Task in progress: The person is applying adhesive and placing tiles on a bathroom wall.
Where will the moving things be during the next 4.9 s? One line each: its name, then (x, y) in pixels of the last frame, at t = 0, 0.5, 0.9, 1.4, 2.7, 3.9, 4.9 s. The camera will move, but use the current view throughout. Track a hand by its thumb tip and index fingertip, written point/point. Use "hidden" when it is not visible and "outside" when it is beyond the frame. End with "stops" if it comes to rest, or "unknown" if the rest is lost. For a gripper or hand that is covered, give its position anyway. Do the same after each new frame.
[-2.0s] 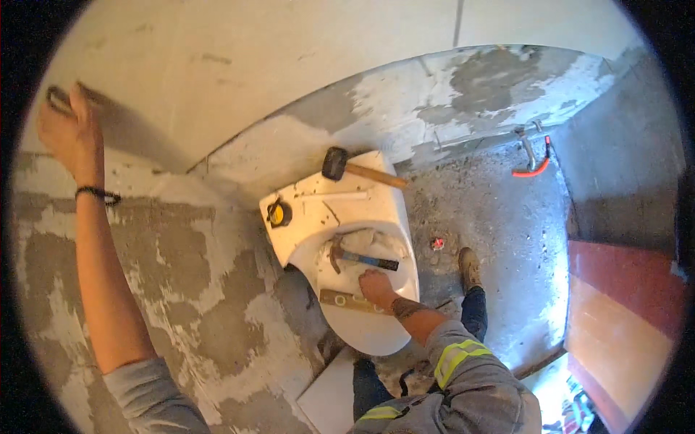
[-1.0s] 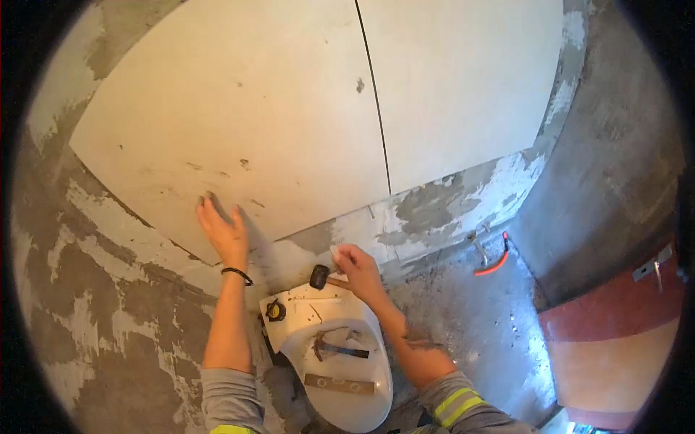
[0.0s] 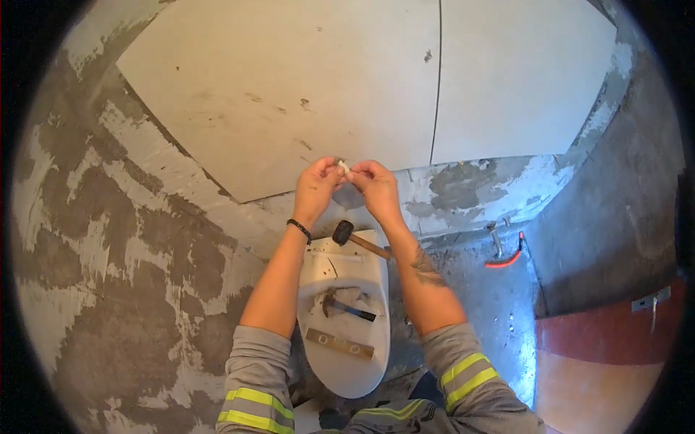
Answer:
small white tile spacer wedge: (343, 167) (351, 184) (345, 198) (402, 195) hidden (407, 184) (409, 184)
left hand: (341, 167)/(341, 163) (348, 182)/(346, 177) (341, 203)/(343, 201) (400, 205)/(400, 202) (364, 183)/(370, 180) (371, 181)/(376, 183) (375, 183)/(377, 183)
right hand: (350, 174)/(352, 171) (358, 185)/(357, 187) (348, 196)/(347, 198) (409, 191)/(406, 193) (435, 178)/(432, 181) (410, 181)/(410, 186) (411, 186)/(412, 191)

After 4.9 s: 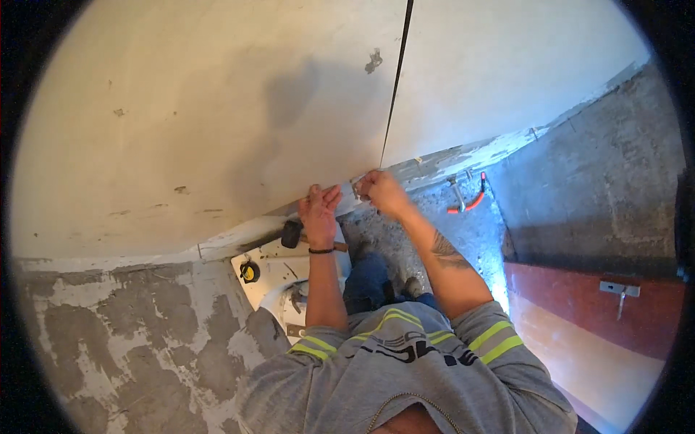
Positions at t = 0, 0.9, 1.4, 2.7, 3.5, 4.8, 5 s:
left hand: (315, 191)/(317, 189) (316, 190)/(321, 188) (315, 189)/(320, 189) (317, 172)/(324, 170) (285, 184)/(271, 195) (313, 270)/(284, 263) (334, 325)/(313, 328)
right hand: (359, 187)/(360, 192) (357, 179)/(357, 182) (354, 181)/(356, 180) (360, 171)/(359, 168) (366, 171)/(364, 172) (275, 132)/(268, 107) (261, 132)/(258, 116)

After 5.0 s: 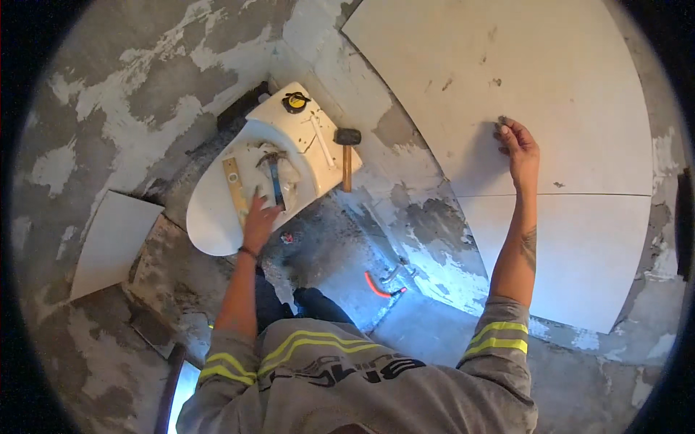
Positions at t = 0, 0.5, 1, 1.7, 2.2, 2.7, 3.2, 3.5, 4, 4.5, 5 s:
black rubber mallet with wooden handle: (347, 150) (347, 150) (347, 150) (347, 150) (347, 153) (340, 144) (410, 128) (434, 108) (415, 104) stops
left hand: (279, 208)/(259, 187) (237, 348)/(226, 349) (258, 375)/(251, 375) (244, 206)/(190, 169) (437, 53)/(485, 28) (425, 40)/(473, 13) (445, 58)/(498, 26) (454, 55)/(495, 25) (472, 52)/(489, 41) (471, 44)/(489, 32) (487, 47)/(503, 34)
right hand: (505, 127)/(503, 120) (502, 133)/(498, 122) (502, 137)/(500, 128) (389, 159)/(386, 155) (336, 180)/(345, 176) (338, 165)/(346, 166) (395, 127)/(398, 128) (418, 110)/(412, 110) (405, 120)/(411, 117) (415, 128)/(413, 124) (409, 125)/(409, 121)

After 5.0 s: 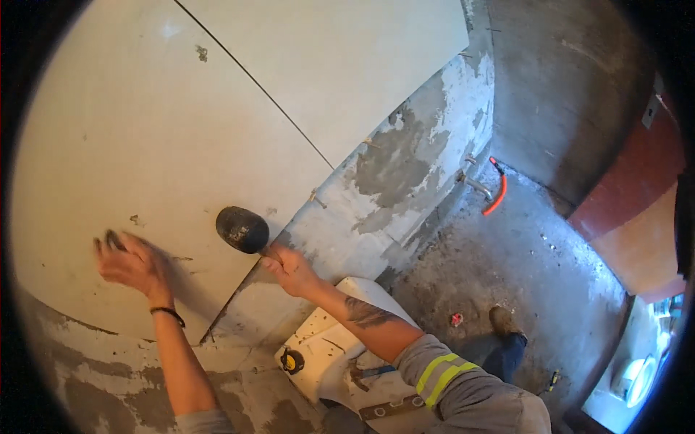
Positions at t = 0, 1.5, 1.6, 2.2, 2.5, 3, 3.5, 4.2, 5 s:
black rubber mallet with wooden handle: (251, 238) (242, 216) (233, 210) (173, 139) (180, 134) (153, 132) (132, 128) (111, 125) (110, 141)
left hand: (123, 230)/(101, 224) (137, 211)/(113, 201) (137, 211)/(112, 201) (143, 200)/(118, 191) (119, 198)/(94, 194) (99, 201)/(76, 198) (99, 200)/(76, 197) (89, 226)/(73, 232) (87, 217)/(73, 221)
right hand: (265, 259)/(266, 253) (241, 236)/(248, 241) (232, 234)/(239, 239) (160, 180)/(181, 185) (165, 174)/(187, 181) (123, 179)/(147, 190) (111, 177)/(139, 187) (96, 179)/(122, 188) (100, 202)/(132, 206)

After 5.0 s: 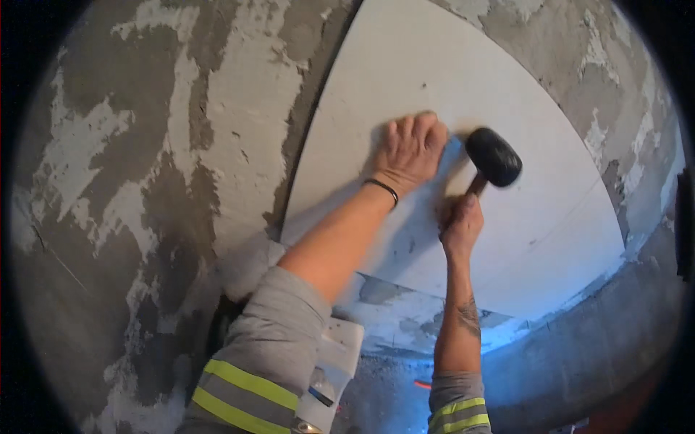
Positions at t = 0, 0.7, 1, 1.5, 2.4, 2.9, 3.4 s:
black rubber mallet with wooden handle: (485, 170) (488, 235) (477, 233) (460, 257) (452, 226) (512, 180) (463, 218)
left hand: (432, 142)/(436, 129) (430, 160)/(431, 147) (442, 177)/(449, 164) (424, 174)/(429, 161) (437, 161)/(433, 147) (436, 176)/(437, 168) (396, 213)/(393, 204)
right hand: (472, 196)/(454, 210) (470, 258)/(453, 251) (460, 254)/(448, 255) (445, 264)/(437, 267) (445, 246)/(438, 249) (496, 210)/(477, 213) (457, 241)/(450, 245)

